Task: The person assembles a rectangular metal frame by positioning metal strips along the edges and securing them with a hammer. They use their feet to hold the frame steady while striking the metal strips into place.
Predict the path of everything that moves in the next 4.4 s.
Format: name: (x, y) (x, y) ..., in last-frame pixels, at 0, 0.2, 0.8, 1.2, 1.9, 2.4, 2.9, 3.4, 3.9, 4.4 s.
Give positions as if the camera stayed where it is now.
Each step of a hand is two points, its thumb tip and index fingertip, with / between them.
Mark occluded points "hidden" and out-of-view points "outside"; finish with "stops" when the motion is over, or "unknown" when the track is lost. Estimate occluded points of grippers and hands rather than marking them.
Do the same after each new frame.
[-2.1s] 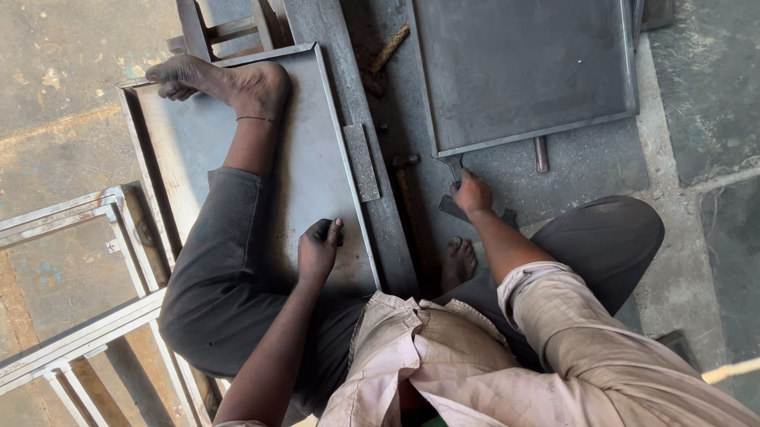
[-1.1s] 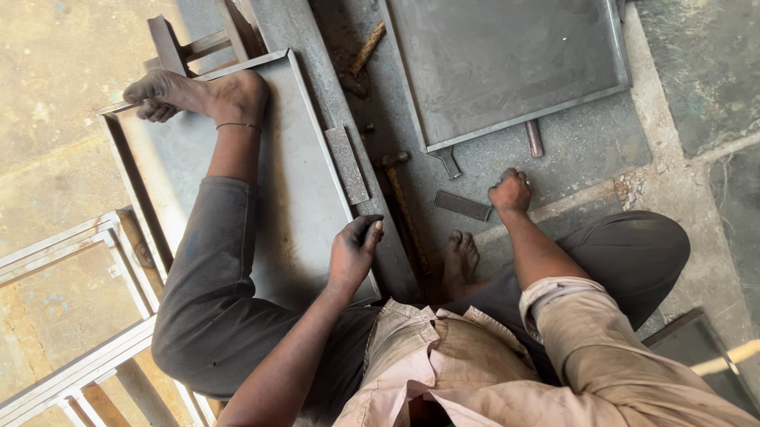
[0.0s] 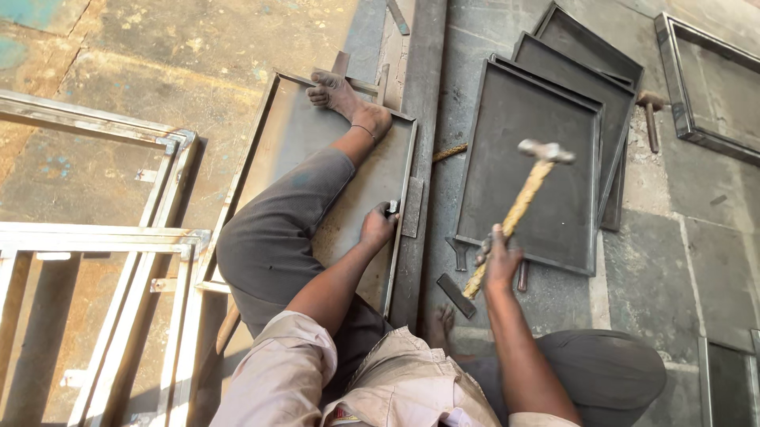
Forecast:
ball-peen hammer with yellow patterned handle: (517, 211) (613, 174) (492, 215) (503, 205) (469, 86) (505, 63) (499, 93) (492, 123) (485, 155) (476, 134)
small steel chisel: (391, 209) (402, 186) (407, 170) (433, 138) (440, 111) (449, 109) (444, 123) (422, 142) (439, 195) (427, 156)
left hand: (397, 209)/(390, 199) (405, 206)/(399, 198) (408, 182)/(402, 175) (396, 107)/(390, 108) (400, 95)/(393, 95) (401, 93)/(394, 92) (406, 93)/(399, 92) (420, 138)/(414, 140) (426, 157)/(418, 157) (421, 166)/(415, 163)
right hand: (500, 226)/(496, 238) (550, 213)/(539, 221) (452, 255)/(453, 265) (471, 239)/(477, 241) (497, 131)/(510, 121) (502, 135)/(515, 124) (464, 144)/(477, 136) (472, 160)/(484, 151) (493, 185)/(506, 174) (504, 196)/(515, 182)

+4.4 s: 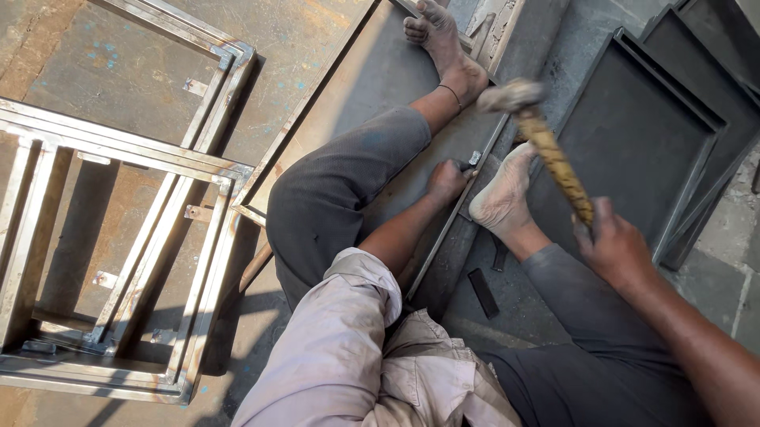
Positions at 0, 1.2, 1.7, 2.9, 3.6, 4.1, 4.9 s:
ball-peen hammer with yellow patterned handle: (552, 160) hidden hidden (509, 313) (569, 208) (622, 116) (529, 200)
small steel chisel: (471, 161) (449, 180) (446, 179) (447, 174) (451, 181) (449, 177) (433, 199)
left hand: (473, 176)/(466, 171) (461, 190)/(452, 185) (457, 198)/(446, 198) (454, 175)/(449, 171) (458, 190)/(450, 184) (458, 188)/(451, 187) (449, 205)/(433, 205)
right hand: (563, 232)/(578, 219) (516, 162)/(502, 154) (532, 164)/(521, 155) (448, 292)/(447, 292) (517, 161)/(523, 140) (535, 196)/(541, 184) (548, 245)/(567, 237)

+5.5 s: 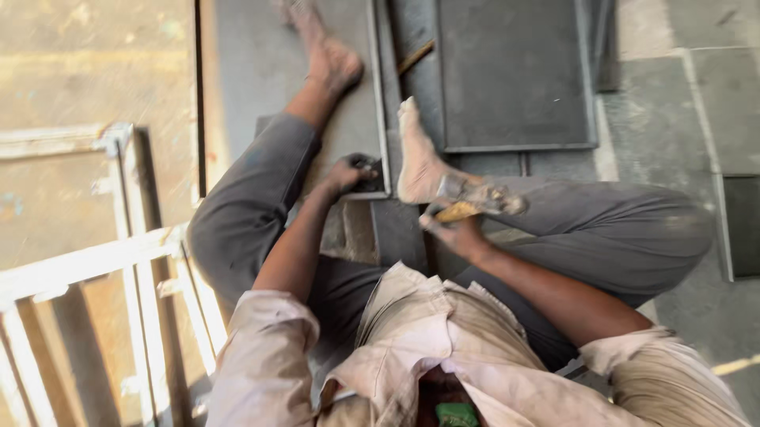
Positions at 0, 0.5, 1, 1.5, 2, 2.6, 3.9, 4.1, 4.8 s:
shallow sheet-metal tray: (291, 83) (291, 83) (291, 83) (291, 83) (291, 83) (291, 83) (291, 83) (291, 83) (281, 148)
ball-peen hammer with yellow patterned handle: (463, 208) (388, 152) (371, 134) (402, 137) (416, 206) (417, 210) (313, 262) (310, 261) (304, 257)
small steel chisel: (370, 170) (351, 176) (349, 190) (341, 182) (341, 191) (337, 211) hidden hidden hidden
left hand: (369, 184)/(366, 176) (347, 156)/(360, 180) (339, 160)/(358, 183) (333, 152)/(352, 176) (329, 159)/(344, 180) (340, 176)/(346, 185) (335, 270)/(334, 268) (328, 262)/(336, 270) (319, 253)/(313, 248)
right hand: (420, 223)/(425, 221) (440, 178)/(451, 159) (426, 161)/(437, 144) (427, 161)/(444, 139) (427, 202)/(429, 193) (438, 218)/(442, 199) (376, 177)/(373, 176) (372, 170)/(367, 168) (350, 222)/(356, 189)

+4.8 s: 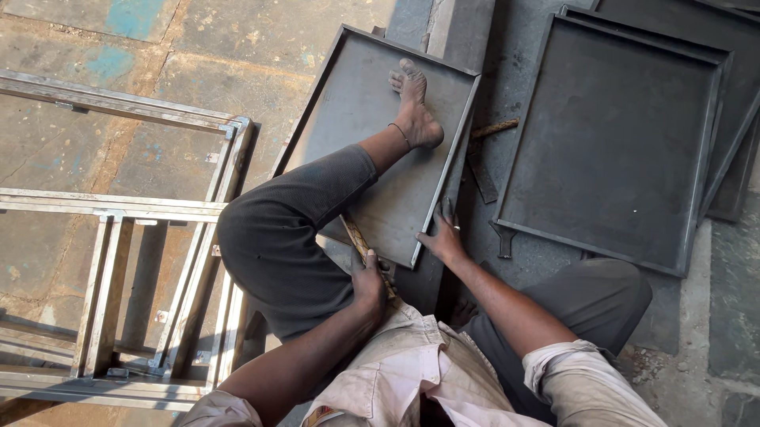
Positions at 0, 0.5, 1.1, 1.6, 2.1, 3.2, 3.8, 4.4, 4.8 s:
shallow sheet-metal tray: (378, 142) (372, 133) (385, 146) (395, 156) (384, 139) stops
ball-peen hammer with yellow patterned handle: (360, 243) (383, 209) (403, 154) (436, 136) (471, 195) (496, 144) stops
left hand: (375, 246)/(373, 240) (399, 240)/(393, 237) (419, 184)/(412, 181) (447, 160)/(438, 154) (456, 189)/(463, 169) (443, 136)/(444, 116) (419, 176)/(421, 151) (414, 179)/(416, 156) (415, 181)/(419, 156)
right hand: (419, 233)/(437, 205) (418, 235)/(435, 201) (431, 252)/(450, 211) (429, 251)/(450, 210) (459, 197)/(457, 194) (427, 249)/(427, 256) (430, 236)/(440, 234) (446, 246)/(456, 249) (441, 258)/(457, 252)

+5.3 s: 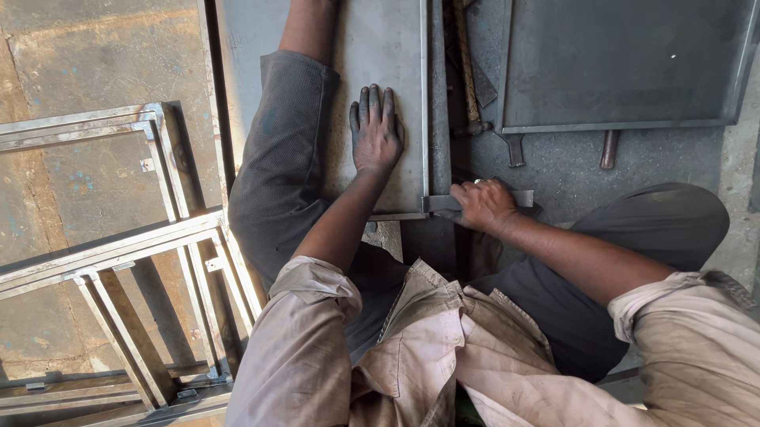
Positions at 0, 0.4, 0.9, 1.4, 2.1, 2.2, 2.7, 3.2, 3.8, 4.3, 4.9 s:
flat steel edge-bending bar: (479, 200) (490, 184) (490, 164) (493, 159) (499, 155) (500, 108) (503, 89) (509, 71) outside outside outside
left hand: (394, 118)/(385, 84) (395, 115)/(389, 82) (396, 118)/(388, 84) (398, 124)/(390, 92) (401, 143)/(400, 108) (400, 149)/(400, 115) (401, 140)/(400, 107) (401, 138)/(397, 105) (407, 132)/(403, 98) (407, 121)/(403, 84) (412, 126)/(407, 90)
right hand: (438, 217)/(463, 198) (436, 194)/(468, 179) (439, 192)/(472, 177) (439, 172)/(473, 158) (443, 151)/(476, 135) (441, 149)/(475, 135) (442, 122)/(480, 109) (442, 81)/(483, 71) (448, 21)/(491, 10) outside outside

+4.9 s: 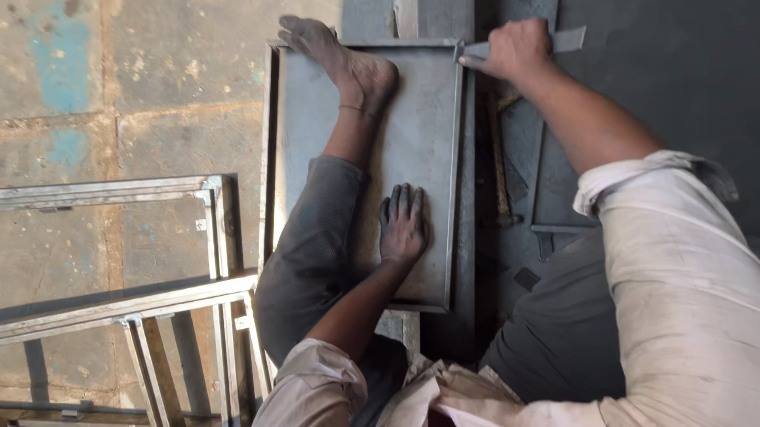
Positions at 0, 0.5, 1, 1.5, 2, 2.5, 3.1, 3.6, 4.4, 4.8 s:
shallow sheet-metal tray: (362, 176) (362, 176) (290, 200) (405, 237) outside outside outside outside hidden hidden
flat steel edge-bending bar: (522, 45) (487, 185) (460, 296) (460, 296) (460, 296) (460, 296) hidden hidden hidden hidden
sheet-metal tray with unfinished edge: hidden hidden outside outside outside outside outside outside (395, 235) (376, 277)
left hand: (422, 234)/(420, 201) (417, 235)/(413, 206) (374, 228)/(368, 223) (422, 237)/(415, 225) (489, 244)/(523, 231) (395, 327)/(405, 311) outside (516, 408)/(512, 372) (335, 238)/(300, 229) (456, 295)/(465, 281)
right hand: (461, 62)/(507, 54) (479, 139)/(496, 139) (484, 318)/(506, 299) (465, 344)/(486, 298) (603, 395)/(641, 423) outside outside outside (577, 288)/(598, 273) (557, 286)/(579, 271)

